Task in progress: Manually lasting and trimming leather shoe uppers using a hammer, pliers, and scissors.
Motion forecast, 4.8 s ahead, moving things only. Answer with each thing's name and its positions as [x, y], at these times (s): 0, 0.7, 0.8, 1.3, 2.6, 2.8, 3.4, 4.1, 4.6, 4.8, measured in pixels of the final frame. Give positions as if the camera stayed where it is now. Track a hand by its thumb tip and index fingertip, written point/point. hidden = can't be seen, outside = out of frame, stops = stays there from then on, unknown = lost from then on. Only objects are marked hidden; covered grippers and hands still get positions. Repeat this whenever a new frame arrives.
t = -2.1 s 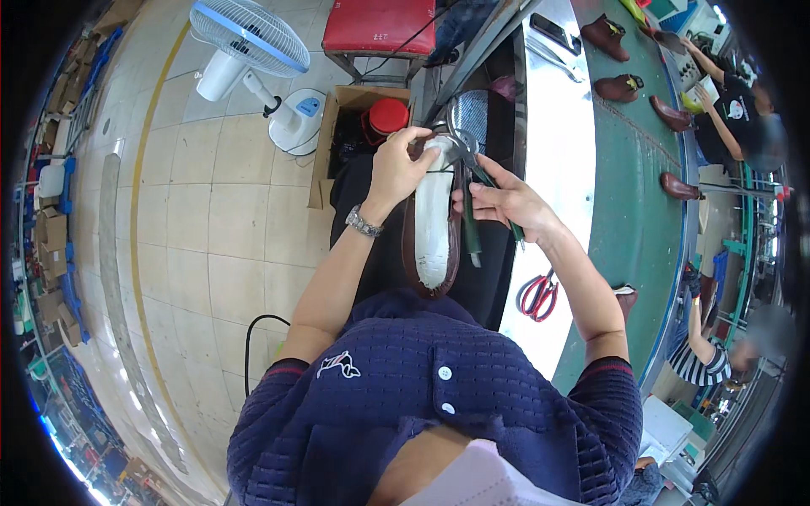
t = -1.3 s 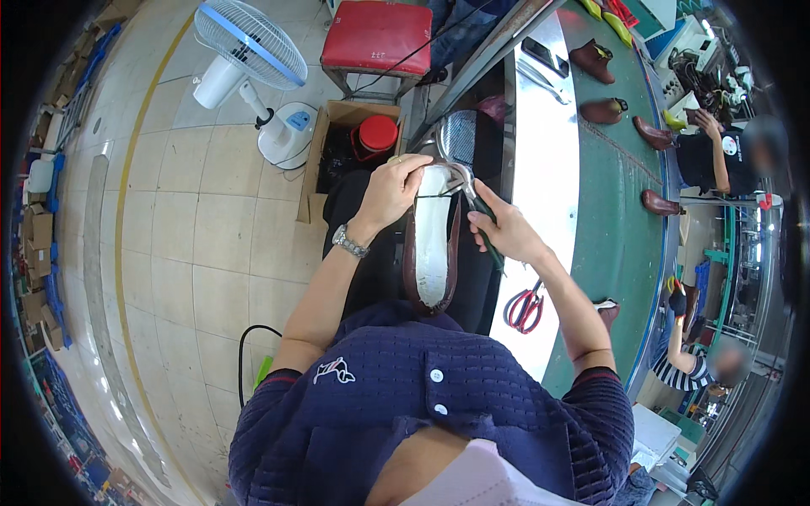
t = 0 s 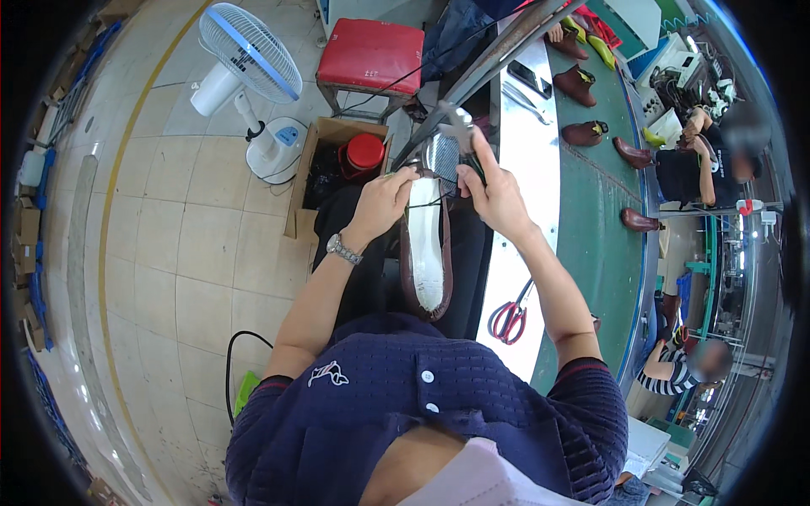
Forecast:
brown leather boot with white insole: [425, 244] [407, 243] [404, 244] [396, 244] [409, 245] [405, 250] [401, 241] [382, 232] [415, 241] [413, 246]
green-handled lasting pliers: [466, 154] [501, 204] [518, 231] [511, 250] [511, 250] [511, 250] [506, 243] [453, 238] [441, 248] [439, 251]
red-handled scissors: [511, 315] [511, 315] [511, 315] [521, 310] [515, 293] [526, 302] stops
left hand: [409, 187]/[410, 177] [402, 181]/[395, 168] [400, 181]/[399, 163] [394, 179]/[401, 168] [414, 217]/[412, 194] [417, 213]/[416, 207] [362, 137]/[352, 120] [372, 215]/[353, 226] [394, 231]/[402, 229] [393, 216]/[416, 223]
right hand: [454, 190]/[450, 143] [490, 217]/[504, 186] [506, 243]/[525, 222] [499, 321]/[515, 320] [484, 294]/[484, 301] [499, 308]/[510, 308] [489, 250]/[513, 241] [449, 244]/[446, 209] [444, 263]/[422, 230] [444, 264]/[423, 232]

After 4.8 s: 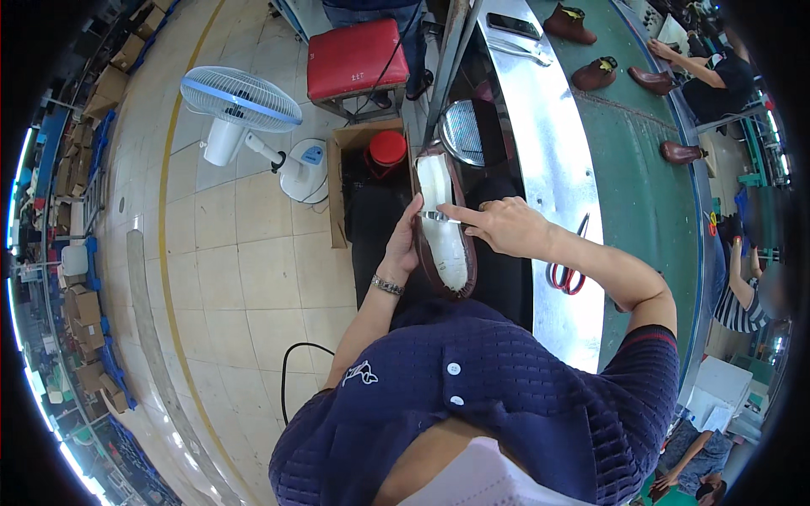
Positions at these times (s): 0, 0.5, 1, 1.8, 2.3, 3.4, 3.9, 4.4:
brown leather boot with white insole: [444, 223] [439, 224] [439, 223] [437, 220] [449, 217] [476, 165] stops
green-handled lasting pliers: [463, 220] [448, 172] [436, 193] [440, 233] [466, 256] [530, 181] [526, 190] [531, 157]
left hand: [416, 198]/[443, 199] [427, 200]/[435, 193] [433, 215]/[432, 194] [440, 255]/[432, 231] [463, 290]/[460, 280] [478, 188]/[471, 129] [484, 194]/[486, 152] [488, 191]/[485, 154]
right hand: [475, 232]/[445, 205] [454, 180]/[418, 156] [448, 200]/[414, 172] [463, 241]/[419, 214] [486, 269]/[449, 242] [518, 179]/[509, 155] [516, 199]/[521, 169] [535, 172]/[528, 138]

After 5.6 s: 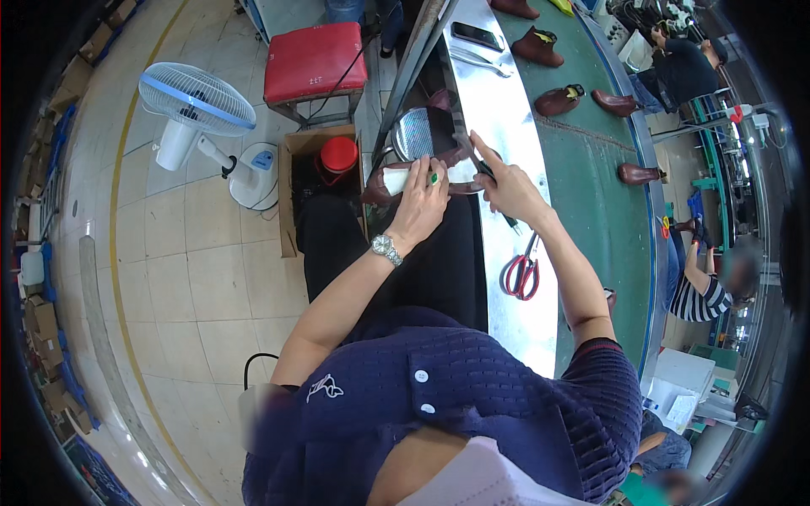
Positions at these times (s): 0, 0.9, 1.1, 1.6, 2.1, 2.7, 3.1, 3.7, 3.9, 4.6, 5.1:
brown leather boot with white insole: [428, 180] [434, 168] [432, 167] [439, 166] [437, 186] [399, 228] [377, 184] [386, 191] [428, 203] [595, 231] [599, 239]
green-handled lasting pliers: [487, 177] [456, 151] [446, 170] [428, 158] [436, 182] [469, 236] [511, 227] [510, 220] stops
left hand: [445, 199]/[444, 166] [415, 187]/[419, 157] [413, 193]/[416, 163] [411, 196]/[386, 145] [399, 200]/[382, 131] [405, 223]/[395, 200] [395, 255]/[361, 175] [397, 265]/[381, 203] [418, 242]/[413, 206] [334, 220]/[311, 193] [332, 218]/[311, 194]
right hand: [482, 179]/[480, 130] [459, 179]/[452, 131] [451, 187]/[434, 142] [429, 179]/[424, 129] [443, 200]/[430, 152] [464, 251]/[474, 208] [504, 238]/[519, 211] [413, 281]/[427, 212] [444, 266]/[471, 207] [560, 215]/[574, 214] [537, 111]/[553, 103]

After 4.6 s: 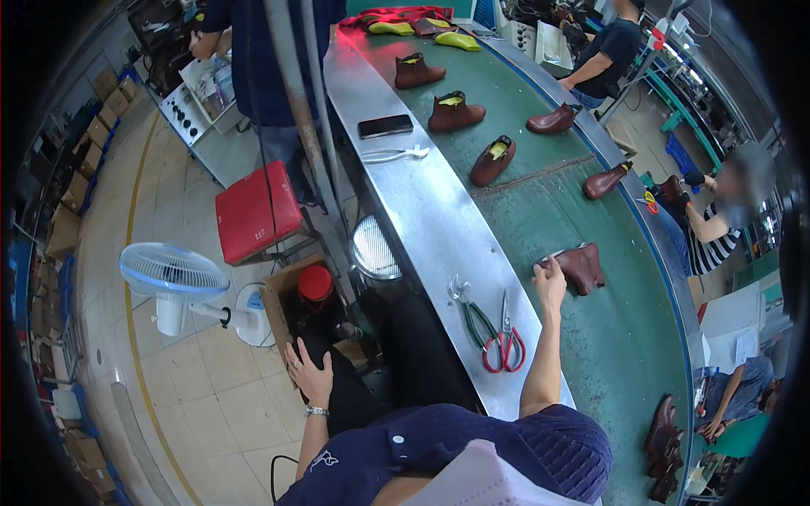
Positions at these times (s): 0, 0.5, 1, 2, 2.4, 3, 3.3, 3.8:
brown leather boot on yellow last: [492, 161] [497, 158] [493, 167] [443, 377] [387, 372] [355, 377] [354, 395] [321, 379]
left hand: [326, 356]/[296, 339] [324, 354]/[298, 338] [314, 326]/[304, 317] [430, 389]/[410, 285] [403, 391]/[364, 311] [372, 412]/[335, 339] [365, 435]/[347, 360] [319, 381]/[320, 365]
right hand: [536, 266]/[550, 256] [475, 171]/[487, 154] [495, 175]/[502, 170] [493, 227]/[481, 219] [381, 280]/[376, 280] [375, 367]/[347, 333] [370, 393]/[355, 375] [443, 295]/[451, 266]

